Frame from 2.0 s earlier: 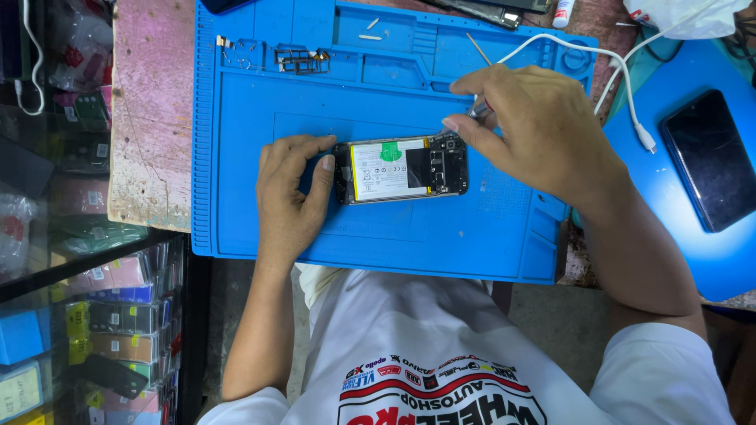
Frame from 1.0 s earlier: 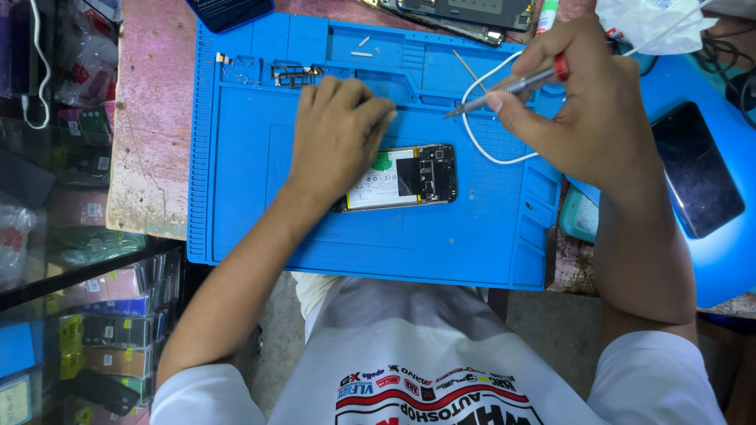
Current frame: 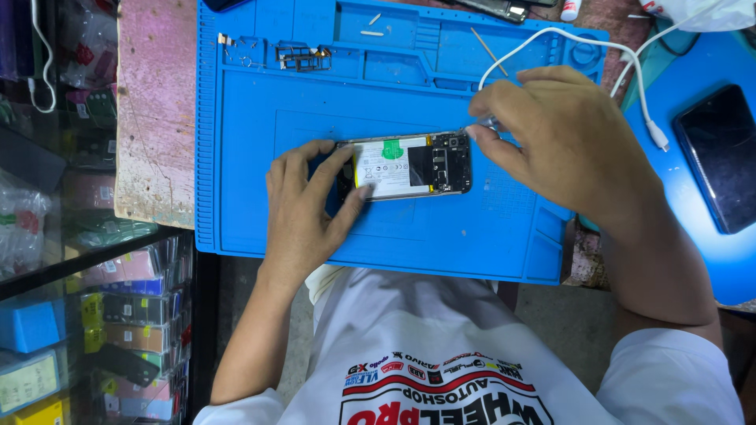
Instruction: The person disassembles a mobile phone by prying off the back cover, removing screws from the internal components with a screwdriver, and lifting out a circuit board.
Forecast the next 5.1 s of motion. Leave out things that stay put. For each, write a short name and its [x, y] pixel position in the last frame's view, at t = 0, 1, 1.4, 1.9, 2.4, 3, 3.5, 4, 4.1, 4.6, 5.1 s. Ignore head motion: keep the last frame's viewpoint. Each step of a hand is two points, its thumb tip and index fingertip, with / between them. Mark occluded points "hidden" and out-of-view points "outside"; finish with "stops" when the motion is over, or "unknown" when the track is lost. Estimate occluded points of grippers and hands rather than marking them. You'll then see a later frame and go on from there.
opened phone with exposed battery: [404, 166] [396, 180] [398, 170] [403, 172] [405, 180] [386, 178] [396, 174] [397, 179] [396, 178] [392, 180] [387, 174]
precision screwdriver with red cap: [488, 123] hidden hidden hidden [501, 149] [468, 125] [479, 135] [465, 130] [461, 125] [467, 126] [479, 127]
left hand: [366, 191]/[349, 149] [373, 206]/[347, 155] [374, 199]/[346, 145] [378, 198]/[351, 143] [377, 201]/[355, 145] [363, 199]/[337, 148] [403, 162]/[399, 118] [429, 143]/[437, 129] [427, 140]/[437, 123] [430, 147]/[436, 128] [368, 84]/[373, 62]
right hand: [473, 132]/[484, 111] [463, 135]/[464, 105] [473, 129]/[467, 88] [484, 134]/[478, 95] [481, 145]/[477, 99] [468, 129]/[468, 105] [457, 137]/[454, 105] [462, 137]/[464, 110] [459, 133]/[473, 108] [471, 132]/[485, 111] [475, 133]/[491, 116]

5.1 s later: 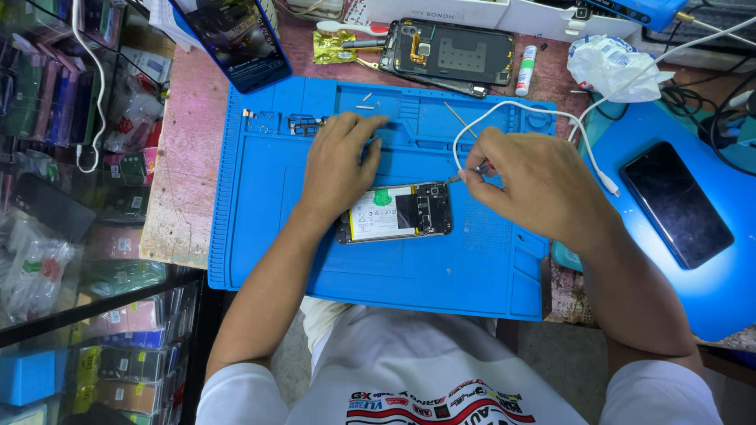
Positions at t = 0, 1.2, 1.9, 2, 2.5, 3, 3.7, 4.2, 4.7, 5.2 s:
opened phone with exposed battery: [395, 213] [403, 212] [411, 221] [408, 224] [381, 209] [391, 216] stops
precision screwdriver with red cap: [471, 172] hidden [469, 181] [475, 187] [448, 166] [463, 176] [460, 175] [463, 168] [453, 190] [446, 200]
left hand: [378, 142]/[383, 125] [414, 224]/[416, 190] [445, 225]/[438, 178] [421, 233]/[413, 180] [366, 244]/[327, 176] [373, 249]/[341, 185] [374, 248]/[341, 185] [421, 198]/[418, 174] [382, 165]/[382, 135] [384, 221]/[382, 188]
right hand: [469, 177]/[481, 163] [441, 183]/[451, 170] [465, 181]/[475, 159] [467, 191]/[472, 165] [444, 168]/[440, 138] [466, 181]/[458, 163] [455, 185]/[460, 161] [460, 174]/[483, 161] [443, 194]/[460, 181] [434, 205]/[449, 194]

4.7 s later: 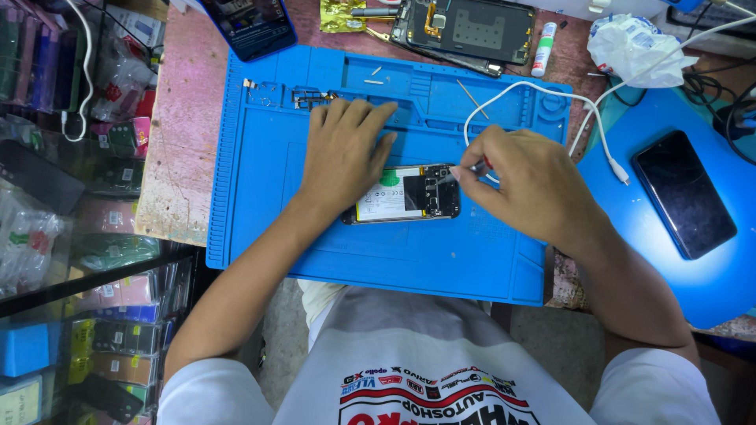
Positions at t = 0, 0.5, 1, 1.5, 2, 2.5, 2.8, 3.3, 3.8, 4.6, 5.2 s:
precision screwdriver with red cap: [469, 171] [461, 181] [450, 184] [442, 193] [433, 203] [445, 188] [440, 195] [444, 193] [442, 191] [461, 177] [475, 175]
left hand: [392, 141]/[394, 109] [392, 201]/[391, 165] [390, 200]/[389, 165] [437, 211]/[431, 195] [421, 218]/[405, 184] [383, 232]/[369, 186] [384, 232]/[368, 183] [382, 231]/[368, 184] [382, 230]/[367, 184] [418, 210]/[414, 178] [398, 161]/[403, 130]
right hand: [457, 174]/[477, 162] [447, 186]/[464, 175] [437, 190]/[454, 180] [437, 213]/[429, 195] [435, 205]/[434, 176] [440, 194]/[435, 158] [442, 202]/[427, 174] [443, 198]/[432, 172] [445, 200]/[436, 175] [455, 185]/[470, 169] [469, 180]/[490, 168]

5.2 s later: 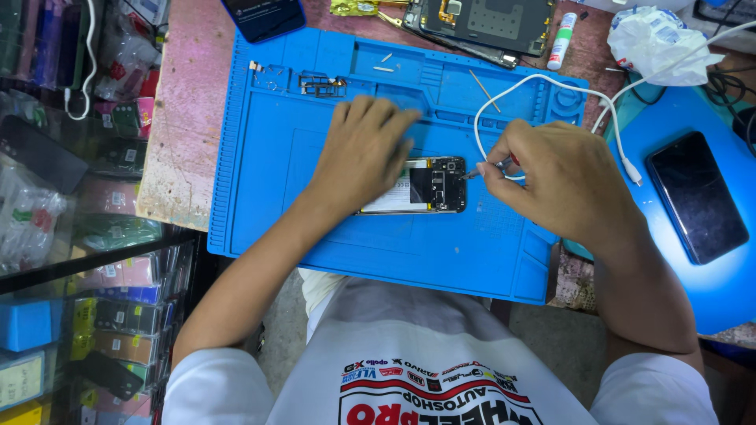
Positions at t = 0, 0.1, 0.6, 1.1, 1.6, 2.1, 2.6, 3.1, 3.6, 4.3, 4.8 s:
precision screwdriver with red cap: [490, 168] [490, 169] [486, 174] [472, 170] [479, 166] [477, 168] [486, 162] [489, 167] [543, 135] [490, 169] [478, 181]
left hand: [409, 150]/[417, 117] [416, 185]/[420, 144] [441, 200]/[444, 160] [476, 188]/[468, 168] [414, 195]/[404, 161] [389, 188]/[372, 150] [381, 184]/[369, 150] [402, 189]/[395, 154] [432, 140]/[435, 131] [419, 208]/[423, 155] [418, 210]/[422, 160]
right hand: [484, 172]/[507, 161] [482, 173]/[505, 162] [481, 181]/[489, 166] [471, 180]/[477, 163] [471, 177]/[469, 144] [478, 177]/[474, 157] [480, 177]/[481, 146] [491, 183]/[492, 163] [530, 144]/[559, 133] [482, 178]/[499, 166] [467, 192]/[477, 178]

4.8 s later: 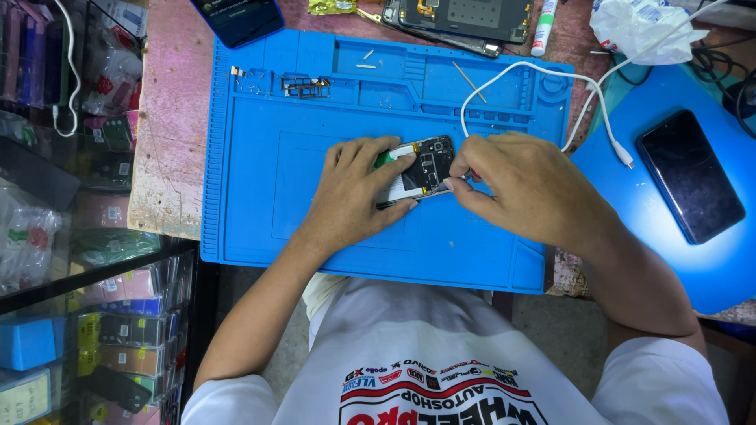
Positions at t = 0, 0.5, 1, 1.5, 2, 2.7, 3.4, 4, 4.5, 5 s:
precision screwdriver with red cap: [465, 176] [463, 179] [462, 181] [462, 183] [450, 190] [444, 184] [438, 177] stops
left hand: [410, 208]/[410, 158] [410, 208]/[410, 158] [410, 208]/[410, 158] [410, 209]/[410, 159] [408, 208]/[410, 160] [436, 210]/[437, 180] [394, 191]/[421, 162] [400, 197]/[421, 167] stops
right hand: [456, 188]/[465, 173] [454, 188]/[465, 175] [453, 194]/[463, 179] [455, 195]/[464, 182] [452, 205]/[456, 192] [435, 204]/[441, 189] [433, 188]/[451, 177] stops

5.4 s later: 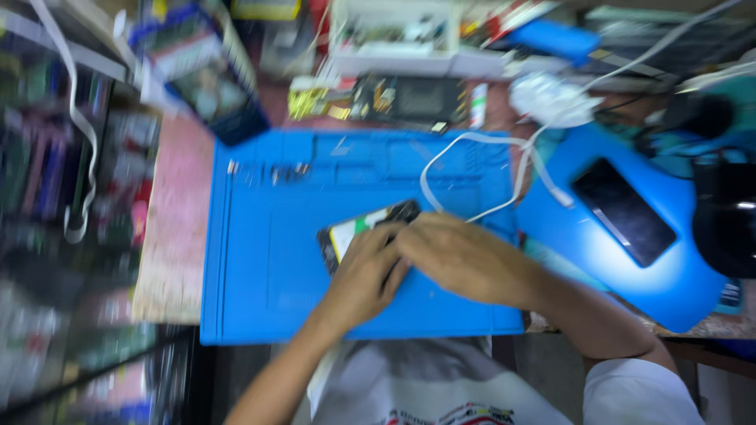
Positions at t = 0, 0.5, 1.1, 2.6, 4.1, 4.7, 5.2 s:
opened phone with exposed battery: [372, 237] [372, 240] [384, 247] [384, 237] stops
precision screwdriver with red cap: hidden hidden hidden hidden [435, 230] [454, 229] [449, 225]
left hand: [407, 264]/[410, 241] [409, 266]/[399, 227] [410, 265]/[387, 217] [234, 103]/[234, 99] [386, 249]/[385, 220] [382, 188]/[367, 186] [401, 250]/[397, 211]
right hand: [416, 266]/[416, 257] [411, 266]/[402, 243] [426, 284]/[400, 249] [426, 243]/[420, 222] [429, 237]/[430, 221] [448, 230]/[462, 219] [445, 226]/[457, 215]

